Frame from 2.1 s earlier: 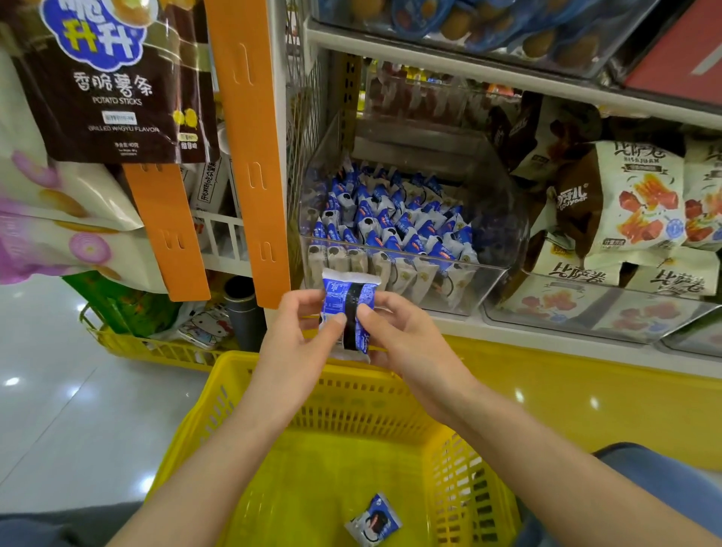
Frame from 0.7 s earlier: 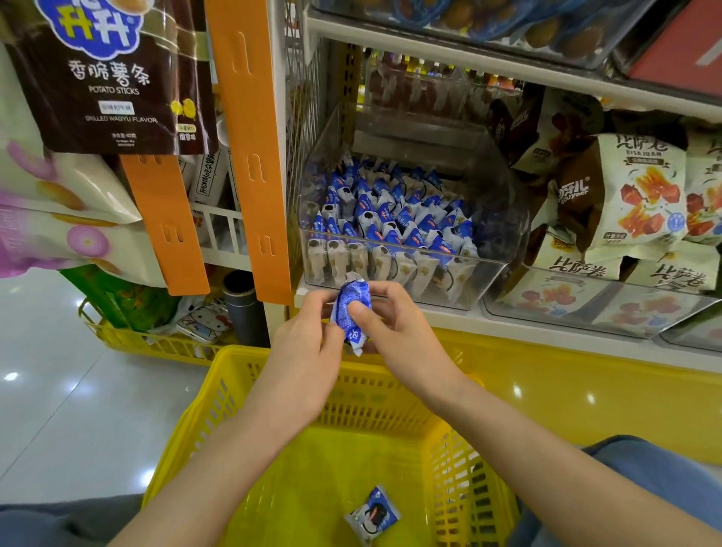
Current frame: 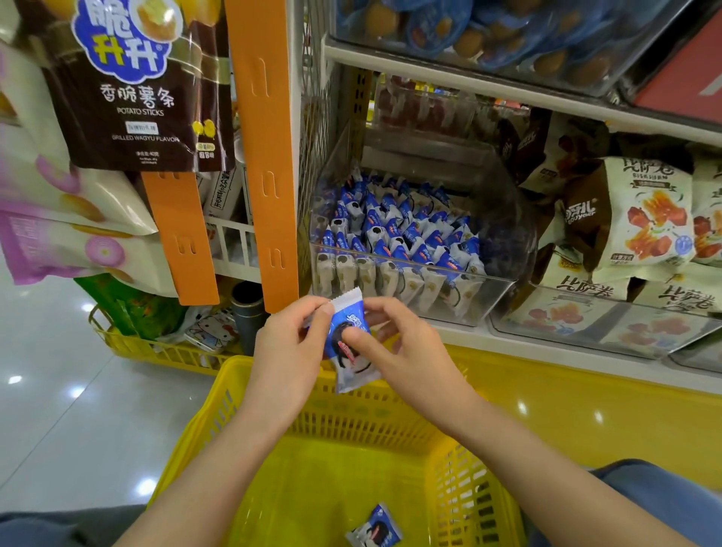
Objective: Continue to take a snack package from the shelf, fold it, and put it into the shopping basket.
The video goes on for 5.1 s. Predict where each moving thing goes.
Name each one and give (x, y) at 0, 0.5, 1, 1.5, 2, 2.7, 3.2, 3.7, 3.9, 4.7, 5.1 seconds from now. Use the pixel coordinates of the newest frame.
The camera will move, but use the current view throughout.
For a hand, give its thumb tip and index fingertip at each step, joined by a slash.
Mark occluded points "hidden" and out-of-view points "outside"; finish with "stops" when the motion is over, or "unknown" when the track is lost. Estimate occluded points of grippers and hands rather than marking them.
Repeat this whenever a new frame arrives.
blue and white cookie packet: (351, 338) (360, 311) (305, 257) (304, 263) (321, 267) (346, 272) (367, 215) (355, 234) hidden hidden hidden
blue and white cookie packet: hidden hidden hidden (381, 202) (335, 313) (332, 324) (291, 290) (300, 284) (304, 286) (342, 344) (362, 319)
left hand: (329, 299)/(347, 310) (356, 300)/(358, 293) (301, 247)/(298, 242) (298, 251)/(294, 248) (323, 271)/(342, 293) (345, 285)/(359, 284) (292, 263)/(294, 257) (295, 255)/(298, 258) (301, 256)/(303, 256) (338, 298)/(353, 305) (370, 321)/(364, 312)
right hand: (340, 330)/(348, 302) (380, 287)/(368, 292) (365, 214)/(381, 235) (380, 188)/(394, 180) (342, 301)/(347, 283) (363, 282)/(352, 282) (368, 201)/(377, 205) (346, 220)/(361, 234) (355, 203)/(369, 223) (352, 308)/(352, 318) (378, 285)/(379, 295)

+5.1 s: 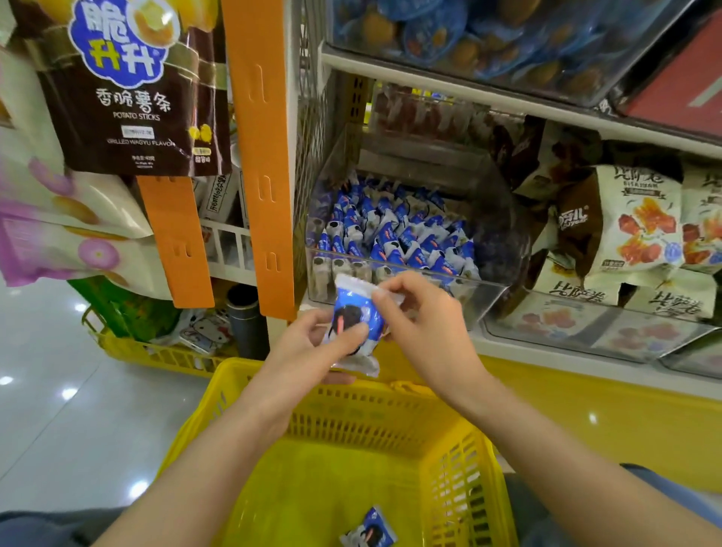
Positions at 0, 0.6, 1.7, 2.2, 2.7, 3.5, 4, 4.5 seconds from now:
blue and white cookie packet: (357, 324) (337, 327) (335, 304) (343, 308) (356, 312) (353, 320) (348, 333) (335, 322)
left hand: (365, 326)/(359, 316) (321, 301)/(329, 307) (307, 289)/(346, 316) (324, 300)/(340, 295) (353, 327)/(344, 300) (334, 317)/(342, 290) (332, 314)/(338, 301) (314, 285)/(344, 299)
right hand: (372, 289)/(374, 300) (343, 338)/(357, 289) (352, 315)/(352, 312) (357, 306)/(348, 305) (354, 308)/(357, 313) (336, 326)/(345, 298) (332, 343)/(340, 326) (325, 329)/(342, 285)

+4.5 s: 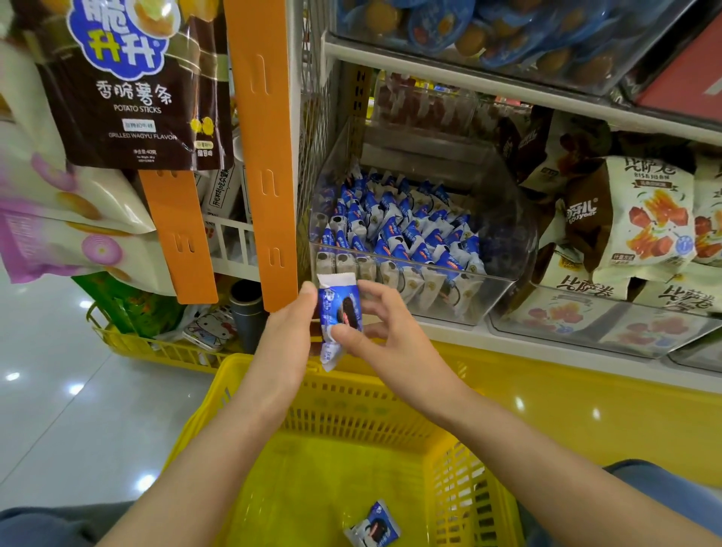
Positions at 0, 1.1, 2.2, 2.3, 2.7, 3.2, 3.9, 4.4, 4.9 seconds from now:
blue and white cookie packet: (340, 317) (280, 282) (304, 287) (305, 286) (314, 274) (345, 271) (378, 218) (376, 220) hidden
blue and white cookie packet: hidden hidden (389, 186) (374, 192) (325, 320) (332, 316) (308, 279) (313, 277) (325, 284)
left hand: (318, 280)/(349, 294) (284, 282)/(285, 268) (307, 283)/(309, 273) (313, 278)/(314, 274) (338, 303)/(340, 281) (344, 302)/(349, 278) (311, 264)/(307, 246) (316, 261)/(312, 246) (332, 267)/(324, 257)
right hand: (329, 324)/(347, 280) (383, 208)/(387, 206) (390, 177)/(399, 163) (377, 173)/(383, 163) (340, 286)/(325, 274) (353, 288)/(346, 287) (381, 226)/(393, 230) (372, 224)/(385, 229) (366, 204)/(376, 200)

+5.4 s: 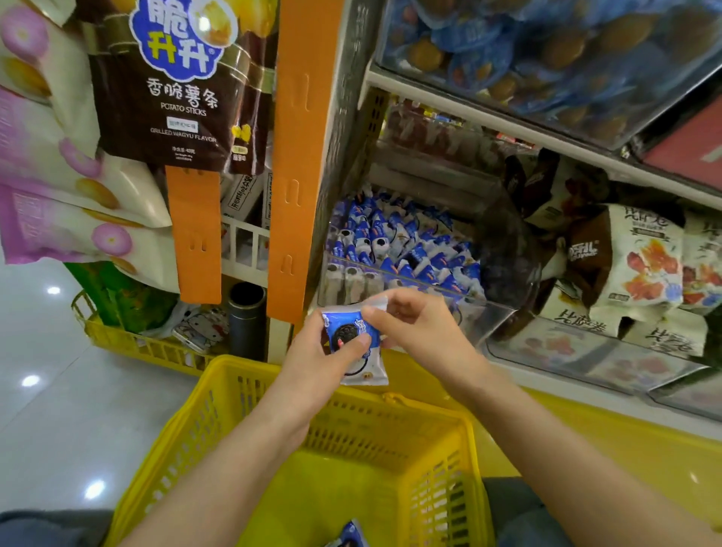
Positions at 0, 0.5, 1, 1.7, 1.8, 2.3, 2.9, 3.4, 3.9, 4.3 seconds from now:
blue and white cookie packet: (355, 343) (366, 371) (377, 310) (367, 367) (364, 364) (376, 372) (347, 323) (372, 333) (371, 322) (380, 338)
left hand: (370, 331)/(363, 313) (363, 326)/(372, 333) (362, 321)/(354, 308) (355, 318)/(366, 338) (350, 318)/(361, 335) (367, 322)/(379, 337) (345, 306)/(363, 307) (363, 325)/(360, 302) (362, 321)/(344, 292) (383, 345)/(388, 321)
right hand: (363, 309)/(358, 312) (368, 331)/(368, 331) (409, 303)/(408, 304) (362, 332)/(362, 327) (362, 337)/(367, 332) (372, 329)/(372, 329) (365, 353)/(361, 342) (386, 317)/(379, 299) (372, 334)/(376, 311) (381, 331)/(374, 327)

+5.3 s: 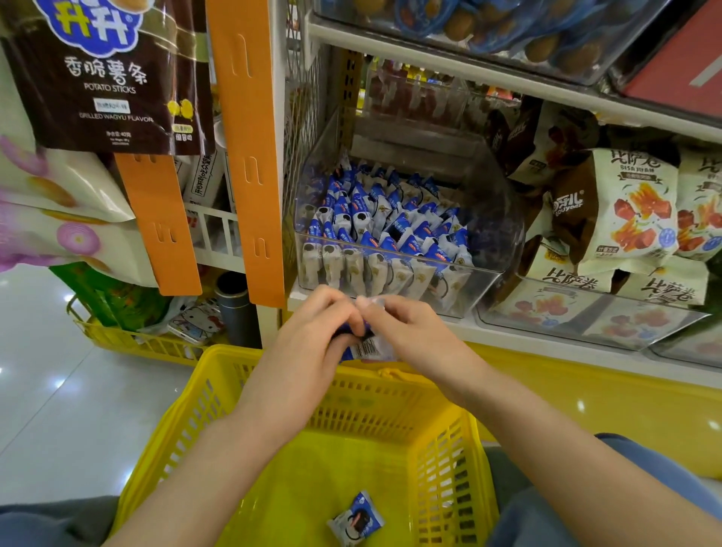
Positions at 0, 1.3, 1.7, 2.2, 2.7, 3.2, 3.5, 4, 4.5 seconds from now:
blue and white cookie packet: (365, 336) (352, 321) (358, 314) (346, 302) (342, 279) (322, 257) (319, 265) (332, 259) (348, 265)
blue and white cookie packet: hidden hidden hidden hidden hidden hidden (396, 200) (341, 308) (338, 318)
left hand: (356, 337)/(366, 336) (341, 313)/(340, 297) (339, 316)/(349, 280) (336, 281)/(354, 279) (348, 285)/(353, 271) (320, 255)/(320, 245) (314, 258)/(321, 253) (345, 272)/(360, 278) (355, 283)/(349, 262)
right hand: (352, 296)/(347, 320) (339, 311)/(347, 297) (349, 307)/(355, 287) (349, 299)/(342, 279) (353, 253)/(343, 257) (388, 222)/(404, 234) (393, 197)/(405, 186) (346, 295)/(354, 274) (360, 288)/(345, 272)

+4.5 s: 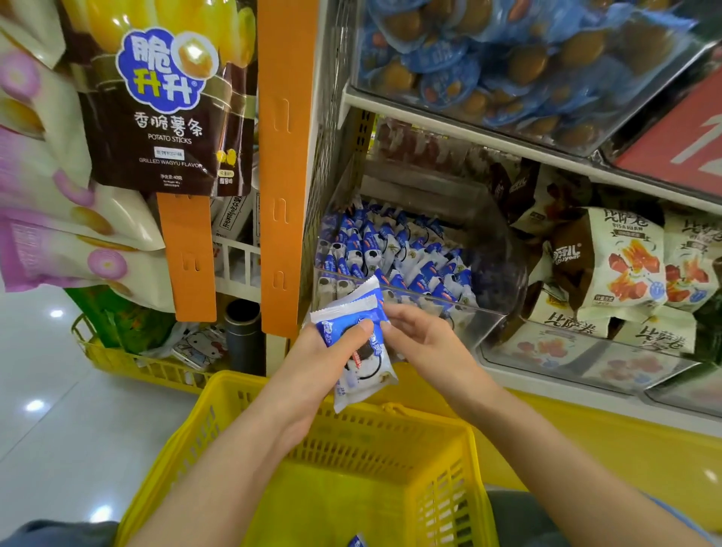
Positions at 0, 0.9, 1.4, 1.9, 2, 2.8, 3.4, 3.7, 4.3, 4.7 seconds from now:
blue and white cookie packet: (365, 302) (406, 252) hidden hidden hidden hidden hidden hidden hidden hidden
blue and white cookie packet: (354, 352) (341, 320) (340, 313) (339, 322) (344, 324) (374, 369) (360, 329) (372, 367) (378, 311) (347, 319)
left hand: (373, 320)/(366, 299) (339, 288)/(333, 284) (334, 281)/(329, 276) (335, 294)/(329, 290) (342, 298)/(340, 292) (373, 316)/(378, 329) (339, 306)/(345, 316) (368, 322)/(375, 335) (342, 311)/(366, 333) (337, 312)/(352, 307)
right hand: (376, 324)/(362, 308) (400, 262)/(416, 257) (368, 238)/(371, 219) (374, 227)/(366, 230) (367, 252)/(355, 260) (377, 321)/(378, 326) (367, 363)/(368, 320) (370, 321)/(367, 324) (397, 299)/(397, 301) (372, 317)/(370, 300)

